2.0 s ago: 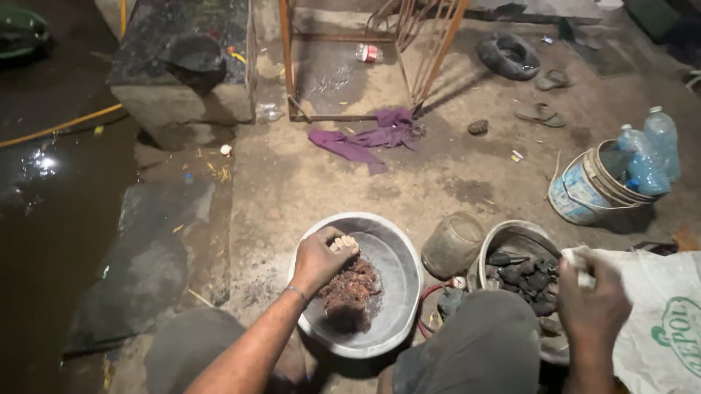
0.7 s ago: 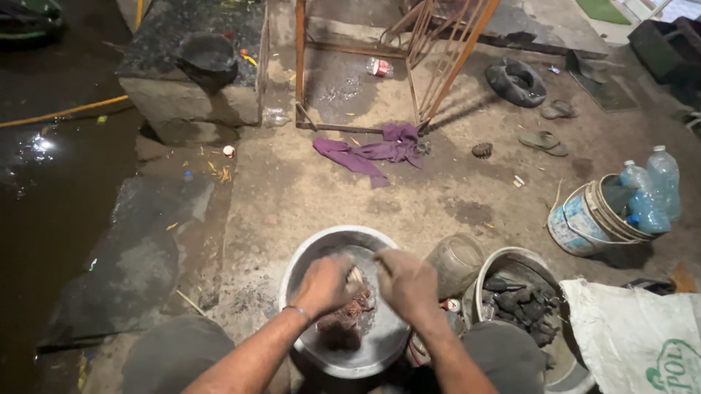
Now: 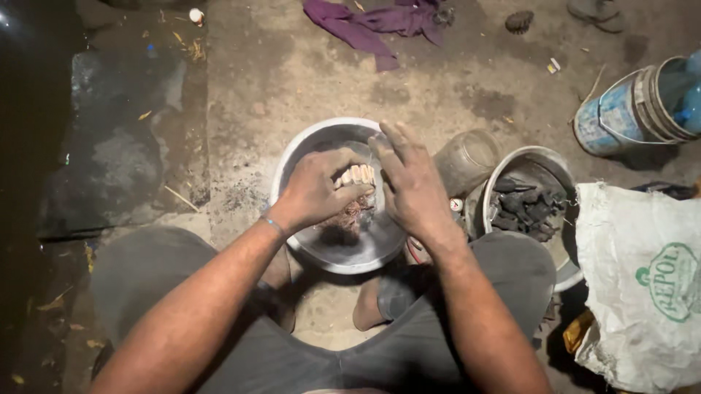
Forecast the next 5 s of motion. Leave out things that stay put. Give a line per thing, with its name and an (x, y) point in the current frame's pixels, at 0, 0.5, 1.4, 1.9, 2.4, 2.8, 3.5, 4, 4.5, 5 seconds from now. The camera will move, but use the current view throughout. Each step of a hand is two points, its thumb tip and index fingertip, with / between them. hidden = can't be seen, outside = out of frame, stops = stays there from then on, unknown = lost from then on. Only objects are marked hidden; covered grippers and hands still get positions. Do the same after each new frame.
round toothed metal stator with copper windings: (352, 178) (354, 189) (330, 177) (324, 160) (342, 139) (346, 131) (328, 135) (330, 126) (328, 121) (336, 118)
left hand: (364, 192)/(365, 167) (368, 202)/(365, 178) (341, 185)/(331, 170) (340, 165)/(333, 153) (354, 139)/(342, 127) (335, 110)/(341, 118) (317, 96)/(326, 125) (316, 87)/(330, 108) (320, 82)/(309, 117) (325, 80)/(329, 104)
right hand: (384, 181)/(368, 140) (373, 182)/(372, 171) (357, 139)/(359, 134) (345, 171)/(334, 145) (358, 151)/(365, 133) (351, 145)/(362, 137) (358, 148)/(361, 145) (362, 139)/(364, 135) (370, 144)/(373, 143) (387, 136)/(387, 117)

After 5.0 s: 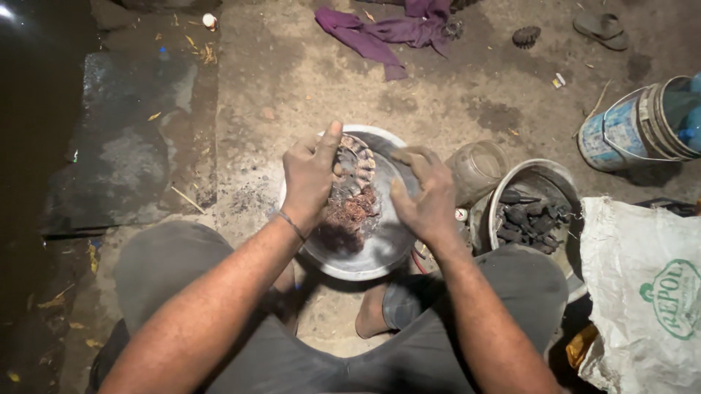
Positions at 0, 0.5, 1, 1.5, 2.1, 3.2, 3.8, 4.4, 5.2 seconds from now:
round toothed metal stator with copper windings: (347, 161) (353, 148) (374, 147) (383, 139) (391, 140) (375, 126) (386, 121) stops
left hand: (338, 124)/(341, 146) (356, 115)/(334, 137) (367, 111)/(364, 135) (378, 97)/(375, 124) (400, 101)/(371, 126) (383, 89)/(355, 118) (388, 72)/(371, 96) (394, 72)/(370, 109) (396, 74)/(374, 103)
right hand: (398, 181)/(399, 162) (414, 170)/(408, 170) (401, 176)/(397, 158) (432, 159)/(423, 156) (452, 155)/(441, 154) (446, 153)/(436, 146) (440, 149)/(432, 141) (439, 154)/(432, 146) (456, 137)/(444, 139)

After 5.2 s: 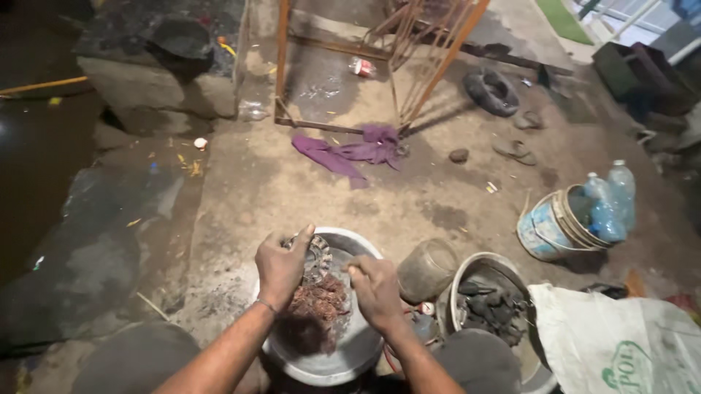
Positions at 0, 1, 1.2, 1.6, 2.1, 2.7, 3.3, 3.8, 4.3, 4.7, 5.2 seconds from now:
round toothed metal stator with copper windings: (309, 257) (318, 258) (306, 251) (310, 262) (305, 255) (304, 262) (304, 259) (312, 252) (322, 246) (317, 236) (308, 249)
left hand: (311, 228)/(298, 246) (319, 230)/(308, 243) (308, 225)/(294, 243) (305, 227)/(307, 246) (308, 230)/(292, 247) (300, 229)/(294, 253) (301, 227)/(297, 248) (309, 221)/(309, 238) (325, 220)/(322, 233) (320, 214)/(312, 222) (308, 223)/(300, 246)
right hand: (356, 269)/(350, 269) (352, 268)/(350, 269) (357, 266)/(357, 269) (335, 281)/(331, 265) (351, 273)/(345, 272) (330, 282)/(330, 269) (366, 273)/(361, 254) (365, 262)/(363, 242) (342, 258)/(342, 257) (350, 243)/(353, 247) (331, 265)/(329, 260)

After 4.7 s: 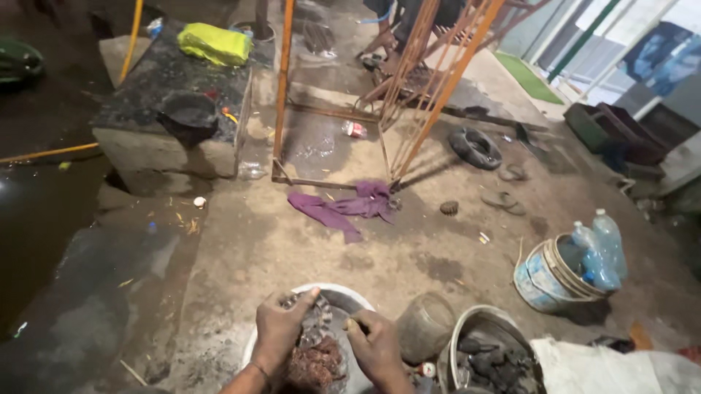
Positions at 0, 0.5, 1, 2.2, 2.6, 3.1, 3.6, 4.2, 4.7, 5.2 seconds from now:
round toothed metal stator with copper windings: (310, 313) (301, 329) (294, 331) (299, 326) (273, 318) (288, 323) (274, 313) (269, 319) (272, 321) (282, 333)
left hand: (314, 289)/(306, 297) (300, 299)/(292, 325) (292, 297)/(290, 319) (295, 297)/(292, 311) (268, 288)/(265, 300) (277, 295)/(283, 308) (284, 292)/(265, 303) (268, 290)/(265, 302) (286, 302)/(264, 310) (289, 307)/(281, 310)
right hand: (347, 321)/(349, 325) (326, 346)/(323, 338) (334, 339)/(327, 336) (329, 336)/(326, 332) (322, 354)/(317, 351) (330, 357)/(326, 326) (318, 337)/(314, 332) (337, 335)/(334, 334) (337, 328)/(338, 326) (317, 351)/(312, 345)

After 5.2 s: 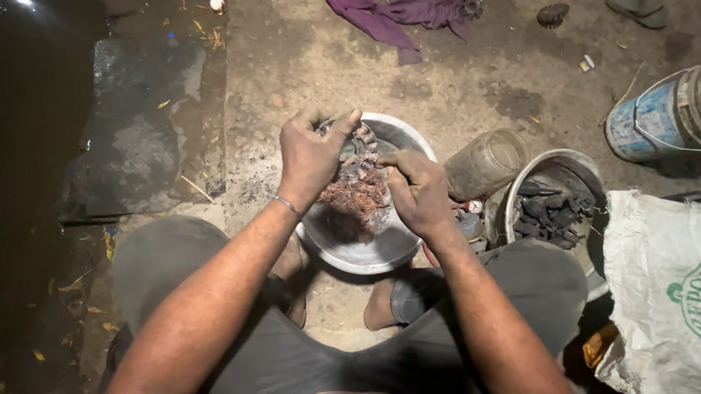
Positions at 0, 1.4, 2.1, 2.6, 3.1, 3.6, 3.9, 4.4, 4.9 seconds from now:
round toothed metal stator with copper windings: (347, 147) (320, 135) (317, 120) (320, 136) (333, 131) (305, 114) (325, 136) (311, 119) (327, 137)
left hand: (357, 114)/(344, 119) (321, 97)/(304, 125) (323, 88)/(303, 103) (316, 96)/(312, 121) (332, 95)/(320, 120) (297, 67)/(294, 97) (323, 96)/(315, 121) (315, 80)/(294, 99) (327, 98)/(325, 118)
right hand: (390, 171)/(383, 163) (376, 179)/(374, 154) (407, 167)/(398, 164) (375, 175)/(372, 148) (387, 162)/(378, 161) (376, 178)/(376, 171) (358, 183)/(354, 157) (390, 172)/(378, 169) (373, 177)/(372, 148)

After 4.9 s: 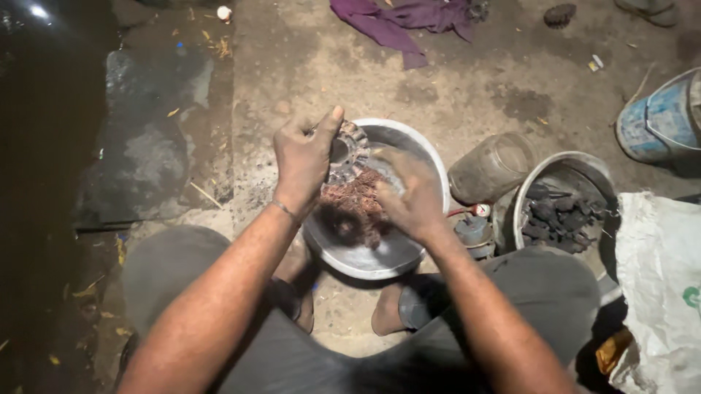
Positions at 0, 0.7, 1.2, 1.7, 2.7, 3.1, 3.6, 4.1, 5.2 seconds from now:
left hand: (339, 112)/(336, 131) (338, 105)/(317, 129) (346, 117)/(336, 147) (339, 110)/(332, 134) (341, 110)/(332, 137) (341, 116)/(338, 138) (340, 121)/(343, 139) (351, 117)/(337, 139) (344, 126)/(340, 147)
right hand: (383, 189)/(382, 161) (430, 163)/(424, 164) (380, 178)/(376, 167) (382, 186)/(381, 184) (391, 182)/(384, 182) (397, 182)/(395, 176) (374, 177)/(369, 167) (376, 189)/(374, 186) (375, 183)/(373, 169)

